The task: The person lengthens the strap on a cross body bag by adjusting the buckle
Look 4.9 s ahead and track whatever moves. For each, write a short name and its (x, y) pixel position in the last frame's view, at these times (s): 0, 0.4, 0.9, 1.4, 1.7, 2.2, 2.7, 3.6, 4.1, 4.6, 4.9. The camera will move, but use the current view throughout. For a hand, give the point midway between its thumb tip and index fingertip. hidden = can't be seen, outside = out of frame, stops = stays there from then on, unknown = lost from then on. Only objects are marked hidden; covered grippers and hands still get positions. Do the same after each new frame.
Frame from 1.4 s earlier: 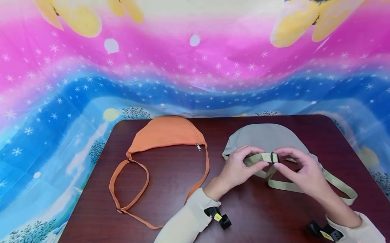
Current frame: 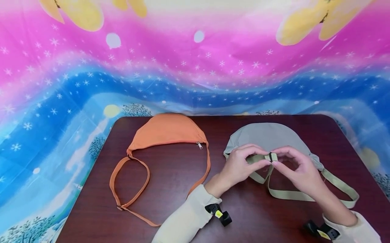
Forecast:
right hand: (276, 158) (281, 157) (283, 156) (281, 157) (279, 157) (276, 156) (278, 156) (282, 156) (280, 159) (276, 159) (282, 155)

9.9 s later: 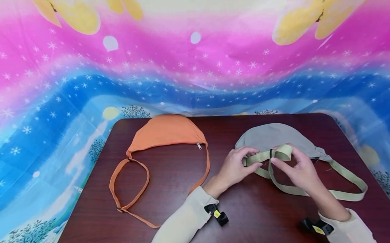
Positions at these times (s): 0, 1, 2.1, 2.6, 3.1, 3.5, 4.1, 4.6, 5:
left hand: (263, 159) (264, 163) (265, 160) (266, 161) (265, 161) (264, 161) (260, 161) (254, 157) (252, 155)
right hand: (275, 155) (274, 159) (268, 160) (270, 161) (269, 160) (268, 161) (269, 166) (286, 174) (310, 178)

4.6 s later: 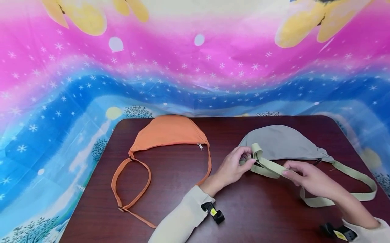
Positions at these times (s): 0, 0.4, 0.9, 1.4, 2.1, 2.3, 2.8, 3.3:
gray crossbody bag with green strap: (278, 143) (279, 143) (279, 143) (279, 144) (278, 144) (278, 143) (270, 138) (269, 137)
left hand: (255, 158) (254, 156) (256, 158) (254, 162) (241, 166) (240, 167) (231, 150) (230, 147)
right hand: (287, 175) (311, 180) (310, 186) (289, 206) (265, 219) (264, 215) (264, 222) (273, 226)

